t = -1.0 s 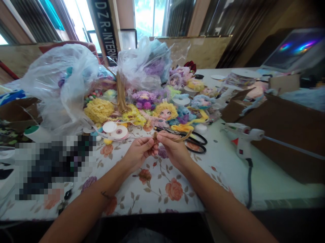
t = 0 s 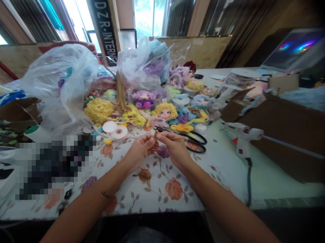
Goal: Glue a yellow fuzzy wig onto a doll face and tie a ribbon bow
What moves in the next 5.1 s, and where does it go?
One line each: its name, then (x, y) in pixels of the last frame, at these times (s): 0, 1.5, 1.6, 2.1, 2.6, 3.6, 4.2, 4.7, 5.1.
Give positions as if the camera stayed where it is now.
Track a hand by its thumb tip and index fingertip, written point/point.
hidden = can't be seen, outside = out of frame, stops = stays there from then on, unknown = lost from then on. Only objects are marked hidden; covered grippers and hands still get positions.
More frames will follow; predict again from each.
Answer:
small gold ribbon bow: (156, 136) (154, 135) (154, 135) (154, 135) (155, 137) (153, 135) (151, 141) (150, 145) (149, 143)
left hand: (156, 138)/(156, 141) (154, 138)/(155, 144) (153, 137)/(154, 145) (155, 140)/(155, 141) (154, 138)/(154, 149) (153, 137)/(152, 145) (154, 139)/(151, 141) (152, 138)/(153, 141) (151, 138)/(150, 141)
right hand: (157, 136)/(158, 138) (156, 137)/(155, 139) (156, 137)/(154, 140) (156, 138)/(156, 138) (156, 137)/(155, 141) (155, 137)/(153, 143) (151, 141)/(150, 144) (153, 145)/(151, 146) (150, 143)/(149, 143)

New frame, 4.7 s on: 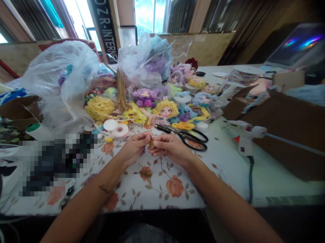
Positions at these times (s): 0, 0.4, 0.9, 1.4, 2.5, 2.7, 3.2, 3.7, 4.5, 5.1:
small gold ribbon bow: (151, 142) (150, 141) (151, 139) (151, 143) (151, 139) (150, 139) (151, 140) (155, 137) (155, 139) (153, 139)
left hand: (153, 136)/(154, 139) (152, 136)/(151, 139) (151, 133)/(153, 135) (151, 136)/(152, 140) (151, 135)/(151, 136) (152, 136)/(151, 138) (152, 137)/(151, 137) (155, 138)/(154, 135) (155, 142)/(155, 139) (153, 141)/(155, 136)
right hand: (154, 142)/(152, 143) (151, 141)/(150, 141) (152, 142)/(152, 143) (153, 144)/(151, 147) (153, 140)/(152, 143) (151, 140)/(152, 141) (153, 141)/(155, 140) (156, 138)/(157, 139) (156, 140)/(159, 140) (153, 141)/(156, 140)

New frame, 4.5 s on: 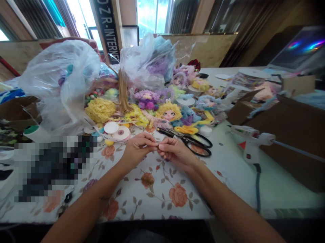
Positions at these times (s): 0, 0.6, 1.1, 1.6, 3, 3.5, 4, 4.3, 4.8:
small gold ribbon bow: (158, 145) (155, 145) (156, 142) (157, 142) hidden (148, 134) (145, 137) stops
white hot glue gun: (253, 139) (253, 139) (253, 139) (253, 139) (260, 139) (251, 146) (181, 158) stops
left hand: (158, 148)/(158, 145) (156, 146)/(157, 141) (155, 144)/(159, 140) (154, 143)/(155, 139) unknown
right hand: (159, 146)/(162, 145) (156, 147)/(159, 145) (157, 144)/(164, 138) (157, 143)/(164, 139) (255, 150)/(257, 148) (229, 154)/(220, 155) (168, 165)/(172, 180) (165, 166)/(172, 182) (166, 167)/(173, 185)

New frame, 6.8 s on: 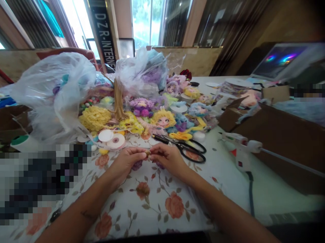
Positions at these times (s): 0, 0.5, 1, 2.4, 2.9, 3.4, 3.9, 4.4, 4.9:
small gold ribbon bow: (148, 154) (152, 158) (152, 159) (153, 157) (151, 162) stops
left hand: (148, 154)/(149, 153) (151, 159)/(152, 158) (151, 160)/(153, 160) (152, 157)/(153, 159) (152, 159)/(150, 163) (152, 158)/(152, 161) (153, 158)/(153, 158) (153, 161)/(153, 161) (152, 161)/(151, 160)
right hand: (150, 156)/(150, 154) (152, 159)/(151, 162) (152, 159)/(152, 165) (152, 156)/(152, 159) (150, 162)/(152, 166) (153, 159)/(152, 163) stops

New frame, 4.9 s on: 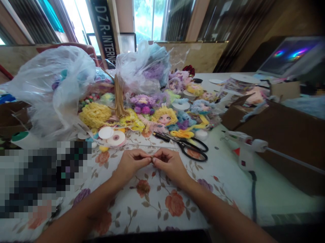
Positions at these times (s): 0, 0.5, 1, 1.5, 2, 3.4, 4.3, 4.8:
small gold ribbon bow: (152, 159) (153, 160) (152, 161) (150, 154) (148, 149) (147, 144) (146, 150) (146, 151)
black-handled scissors: (182, 142) (182, 142) (182, 142) (182, 142) (182, 142) (225, 151) (153, 157) (153, 157)
left hand: (153, 159)/(152, 158) (153, 161)/(152, 160) (153, 160)/(151, 160) (148, 150)/(150, 150) (144, 147)/(144, 143) (143, 144)/(142, 140) (145, 151)/(148, 148) (144, 151)/(150, 153)
right hand: (152, 159)/(154, 160) (154, 161)/(156, 163) (152, 160)/(155, 162) (152, 155)/(153, 156) (149, 164)/(149, 158) (209, 151)/(213, 153) (151, 163)/(155, 179) (146, 167)/(152, 182)

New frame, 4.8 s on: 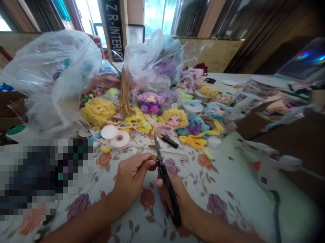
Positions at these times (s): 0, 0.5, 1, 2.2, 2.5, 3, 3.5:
small gold ribbon bow: (154, 159) (156, 161) (159, 158) (156, 158) (157, 160) (158, 162) (155, 150)
black-handled scissors: (162, 169) (163, 171) (165, 166) (163, 169) (163, 172) (164, 174) (164, 160)
left hand: (152, 159)/(159, 162) (153, 161)/(159, 161) (158, 156)/(162, 156) (154, 157)/(158, 156) (154, 159)/(160, 161) (154, 161)/(162, 164) (153, 152)/(154, 148)
right hand: (154, 179)/(159, 196) (154, 178)/(154, 196) (157, 173)/(160, 194) (154, 178)/(161, 192) (152, 179)/(152, 185) (151, 179)/(150, 186) (160, 162)/(161, 182)

